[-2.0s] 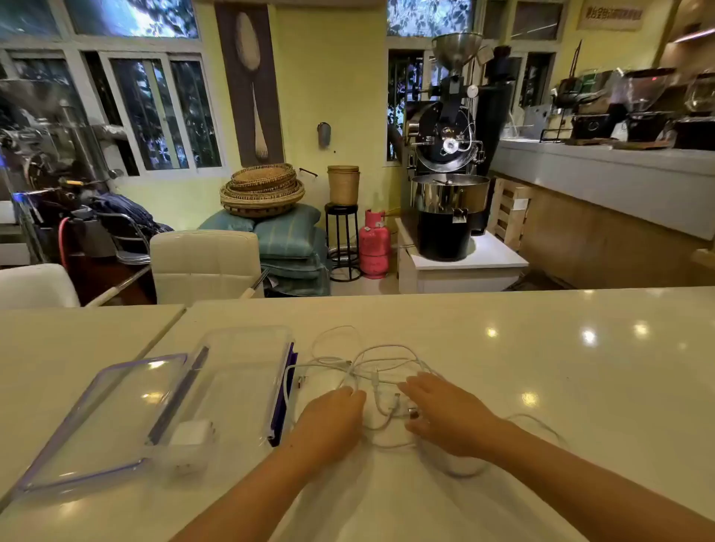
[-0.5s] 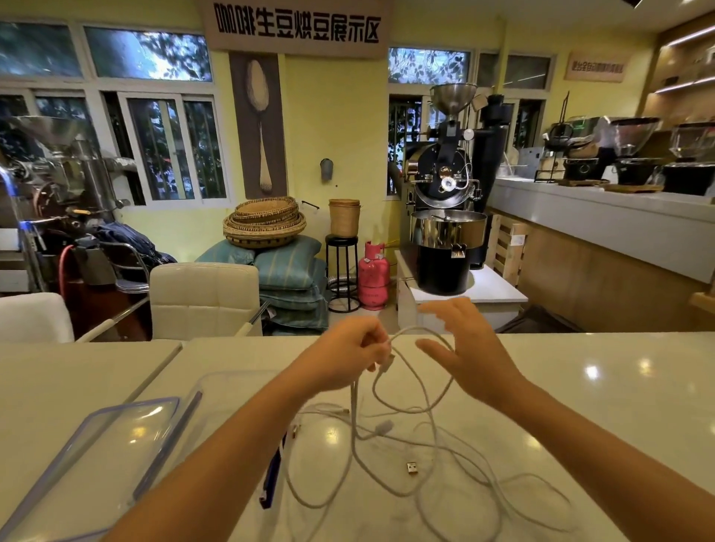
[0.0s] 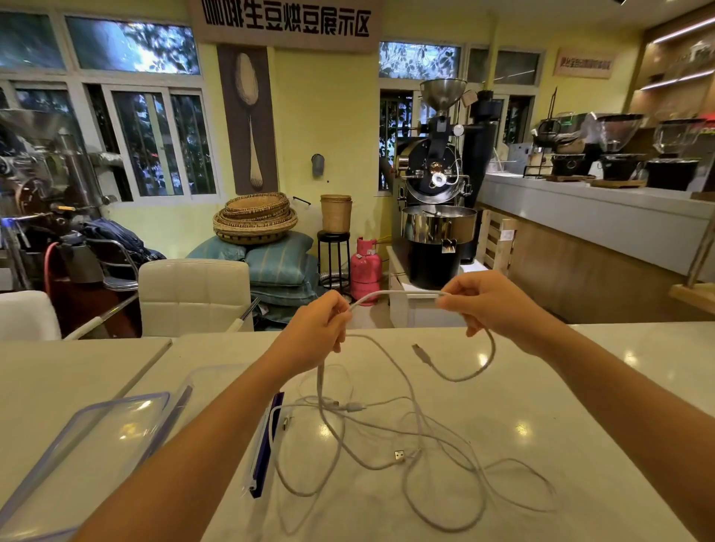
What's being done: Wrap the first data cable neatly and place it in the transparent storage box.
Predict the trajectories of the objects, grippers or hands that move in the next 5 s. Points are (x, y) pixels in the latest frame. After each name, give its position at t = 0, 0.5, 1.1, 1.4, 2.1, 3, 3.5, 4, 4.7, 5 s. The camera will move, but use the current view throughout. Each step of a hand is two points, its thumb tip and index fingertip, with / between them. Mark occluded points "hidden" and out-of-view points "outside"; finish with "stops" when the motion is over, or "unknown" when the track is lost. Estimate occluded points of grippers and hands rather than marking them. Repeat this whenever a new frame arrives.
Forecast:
white data cable: (397, 335) (388, 310) (406, 264) (403, 240) (378, 284) (391, 273) (381, 269) (346, 272) (388, 274) (381, 277)
left hand: (348, 305)/(351, 319) (358, 343)/(357, 362) (448, 253)/(455, 258) (442, 205)/(465, 222) (375, 229)/(370, 247) (387, 235)/(405, 249) (389, 230)/(402, 252) (361, 213)/(374, 228) (387, 264)/(392, 288) (388, 235)/(388, 253)
right hand: (431, 296)/(435, 306) (459, 251)/(451, 253) (377, 215)/(377, 206) (381, 218)/(382, 218) (377, 293)/(382, 296) (390, 206)/(385, 221) (384, 194)/(379, 217) (335, 298)/(319, 295) (390, 245)/(386, 245) (383, 238)/(378, 243)

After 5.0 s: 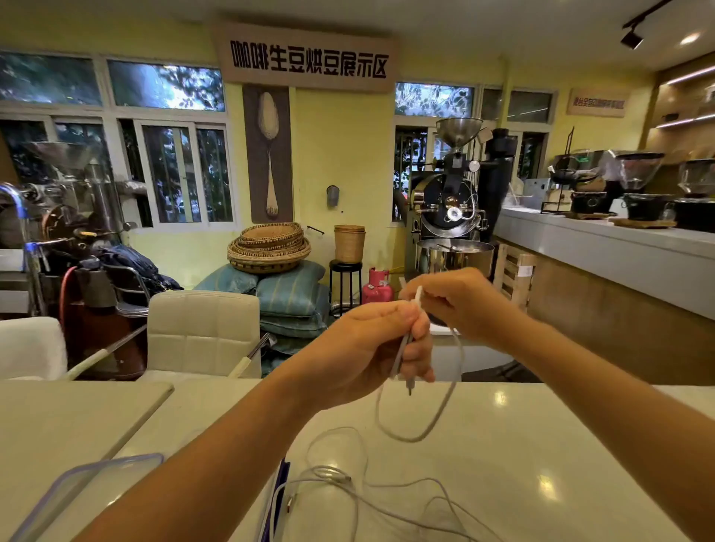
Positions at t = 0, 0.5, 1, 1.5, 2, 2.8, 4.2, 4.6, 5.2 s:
white data cable: (411, 355) (369, 360) (406, 312) (407, 340) (393, 361) (389, 331) (374, 335) (402, 349) (400, 361)
left hand: (421, 311)/(425, 341) (378, 258)/(392, 283) (377, 315)/(386, 348) (412, 340)/(427, 375) (408, 310)/(412, 345) (379, 313)/(387, 345) (377, 287)/(389, 319) (408, 321)/(420, 355) (403, 346)/(415, 361)
right hand: (410, 300)/(404, 305) (339, 414)/(320, 405) (446, 323)/(428, 329) (411, 268)/(406, 277) (385, 324)/(380, 337) (453, 317)/(434, 323) (373, 359)/(374, 366) (410, 323)/(395, 320) (404, 321)/(397, 334)

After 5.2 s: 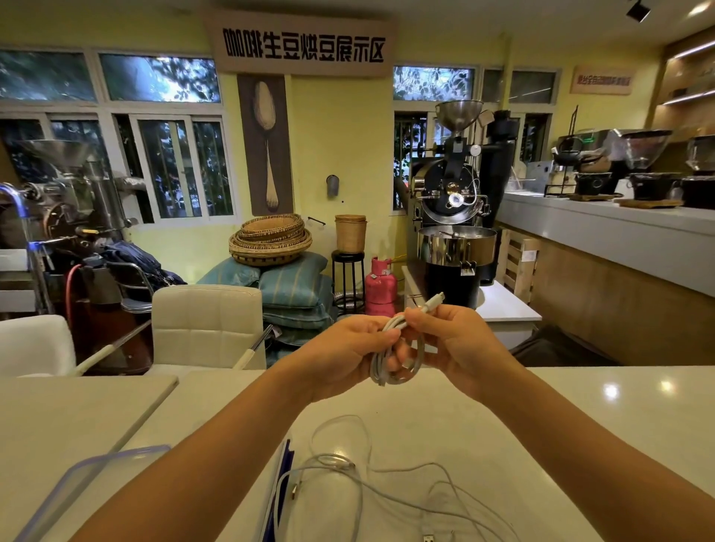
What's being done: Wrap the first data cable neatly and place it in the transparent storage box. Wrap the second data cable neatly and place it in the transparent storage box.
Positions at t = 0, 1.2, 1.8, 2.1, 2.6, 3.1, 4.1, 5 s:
white data cable: (399, 348) (389, 323) (374, 328) (358, 343) (321, 367) (222, 435) (228, 466) (209, 472)
left hand: (401, 333)/(414, 347) (370, 300)/(397, 312) (357, 304)/(381, 306) (350, 313)/(370, 314) (321, 341)/(325, 360) (222, 406)/(221, 412) (217, 454)/(218, 452) (232, 409)/(243, 401)
right hand: (403, 307)/(395, 320) (378, 312)/(375, 317) (367, 317)/(383, 305) (361, 326)/(357, 309) (315, 339)/(327, 349) (221, 416)/(236, 411) (229, 456)/(229, 450) (262, 407)/(258, 386)

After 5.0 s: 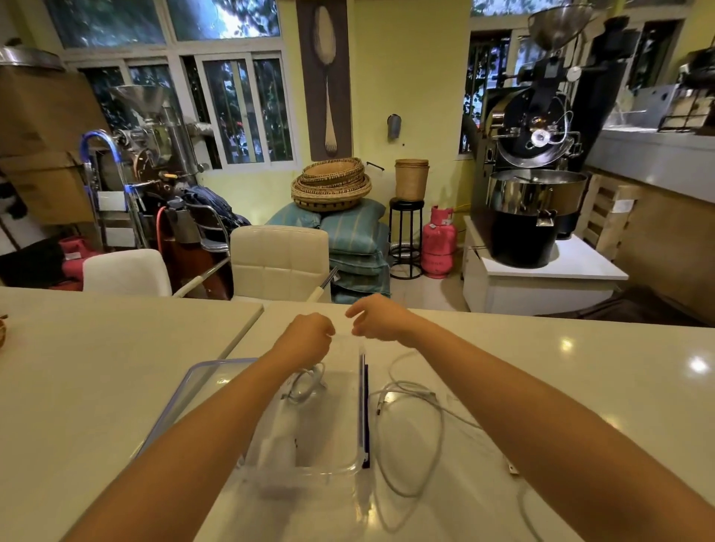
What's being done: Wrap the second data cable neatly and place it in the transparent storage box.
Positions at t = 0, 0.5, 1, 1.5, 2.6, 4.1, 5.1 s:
thin white charging cable: (430, 397) (430, 397) (497, 399) (551, 330) outside outside outside
left hand: (323, 332)/(330, 326) (409, 383)/(406, 375) (399, 375)/(400, 359) (412, 349)/(395, 341) (566, 190)/(605, 189) (568, 236)/(592, 276) (531, 151)/(548, 178)
right hand: (351, 331)/(345, 314) (439, 393)/(431, 371) (444, 395)/(441, 381) (483, 330)/(474, 324) (540, 246)/(520, 241) (582, 184)/(591, 188) (514, 263)/(496, 281)

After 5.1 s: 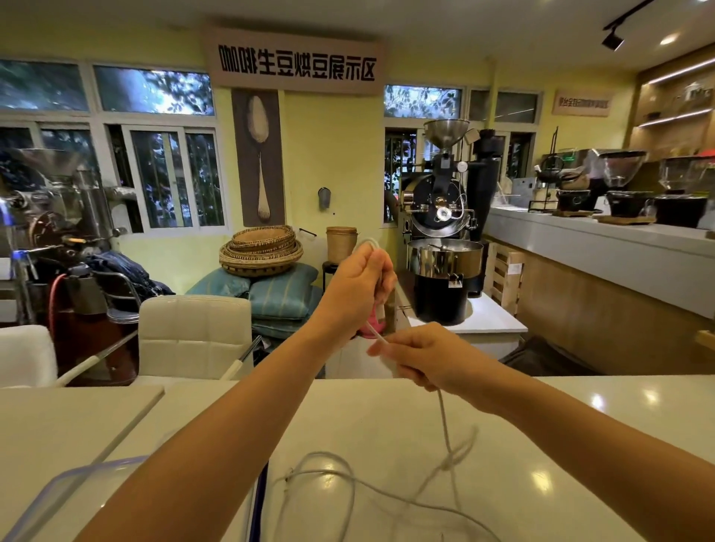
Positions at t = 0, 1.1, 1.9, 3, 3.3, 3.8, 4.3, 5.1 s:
thin white charging cable: (397, 346) (382, 335) (347, 321) (375, 328) (341, 326) (367, 347) (381, 334) (338, 322)
left hand: (382, 250)/(392, 273) (384, 293)/(395, 323) (348, 253)/(356, 279) (374, 264)/(379, 289) (343, 266)/(352, 291) (376, 321)/(392, 352) (383, 283)/(391, 315) (353, 291)/(354, 325)
right hand: (378, 342)/(364, 360) (381, 272)/(373, 280) (343, 337)/(338, 354) (348, 336)/(349, 359) (347, 354)/(339, 373) (383, 290)/(392, 297) (366, 304)/(365, 325) (340, 346)/(343, 357)

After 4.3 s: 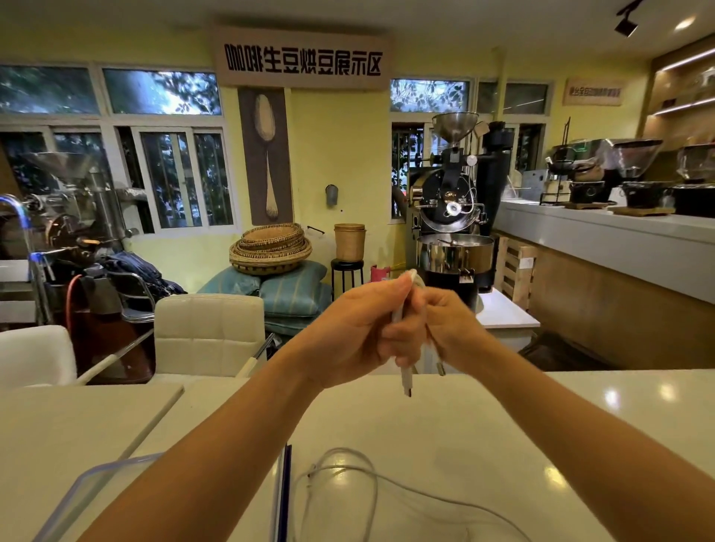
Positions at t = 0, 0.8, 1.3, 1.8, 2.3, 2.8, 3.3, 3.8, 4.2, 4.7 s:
thin white charging cable: (409, 330) (363, 318) (373, 347) (392, 337) (392, 353) (401, 357) (391, 362) (368, 364) (323, 366) (249, 435)
left hand: (413, 277)/(425, 310) (376, 287)/(380, 320) (390, 313)/(401, 338) (390, 324)/(411, 321) (387, 343)/(405, 336) (395, 361)/(414, 346) (387, 344)/(392, 343) (368, 341)/(381, 332) (312, 339)/(323, 339) (235, 421)/(230, 412)
right hand: (390, 299)/(390, 321) (366, 342)/(368, 354) (375, 335)/(377, 329) (378, 319)/(384, 320) (395, 342)/(384, 339) (394, 350)/(400, 337) (386, 353)/(384, 331) (366, 345)/(368, 353) (318, 348)/(325, 332) (242, 415)/(236, 404)

